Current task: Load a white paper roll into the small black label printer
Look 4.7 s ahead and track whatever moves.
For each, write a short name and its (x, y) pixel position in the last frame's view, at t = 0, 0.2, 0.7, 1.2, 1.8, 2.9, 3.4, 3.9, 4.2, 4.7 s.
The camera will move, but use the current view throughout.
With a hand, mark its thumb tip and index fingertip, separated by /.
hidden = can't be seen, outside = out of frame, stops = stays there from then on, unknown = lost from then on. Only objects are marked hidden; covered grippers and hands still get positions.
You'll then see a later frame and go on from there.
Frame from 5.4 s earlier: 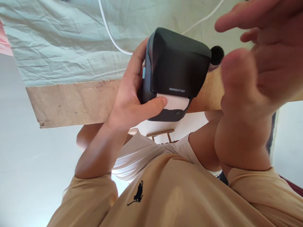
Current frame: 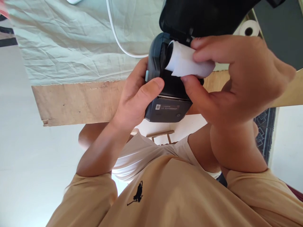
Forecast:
small black label printer: (173, 81) (171, 81) (173, 80) (177, 77) (177, 77) (171, 73) (178, 71) (178, 79) (180, 84) (178, 77)
thin white paper roll: (188, 61) (179, 74) (176, 85) (175, 102) (171, 104) (168, 98) (175, 96) (180, 89) (183, 86) hidden
left hand: (182, 70)/(169, 69) (186, 72)/(167, 70) (170, 93)/(167, 53) (164, 96)/(165, 52) (195, 90)/(170, 66) (138, 58)/(158, 67) (163, 45)/(165, 66) unknown
right hand: (184, 74)/(182, 62) (188, 73)/(181, 68) (187, 106)/(181, 84) unknown

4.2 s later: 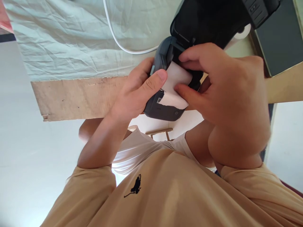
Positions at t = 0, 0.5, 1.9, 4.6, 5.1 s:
small black label printer: (172, 79) (170, 73) (168, 72) (166, 76) (169, 75)
thick white paper roll: (241, 33) (241, 33) hidden (176, 76) (171, 82)
thin white paper roll: (177, 82) hidden (202, 71) stops
left hand: (167, 68)/(168, 75) (124, 47)/(162, 65) (168, 55)/(163, 71) (174, 77)/(164, 61) (164, 92)/(159, 47)

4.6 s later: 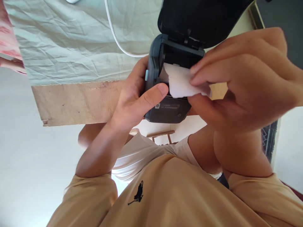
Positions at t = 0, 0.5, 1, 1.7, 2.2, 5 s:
small black label printer: (173, 81) (175, 79) (178, 78) (175, 76) (175, 73) (173, 85)
thick white paper roll: (182, 79) (177, 86) (175, 105) (173, 103) (172, 100) hidden
left hand: (185, 84)/(169, 64) (169, 97)/(164, 49) (170, 101)/(164, 56) (195, 85)/(167, 63) unknown

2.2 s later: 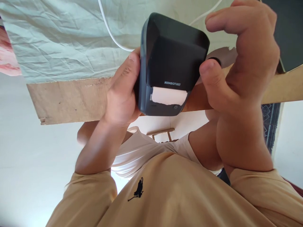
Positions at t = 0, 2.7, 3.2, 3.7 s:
small black label printer: (170, 66) (168, 78) (171, 76) (170, 76)
thick white paper roll: (169, 95) hidden hidden (251, 26)

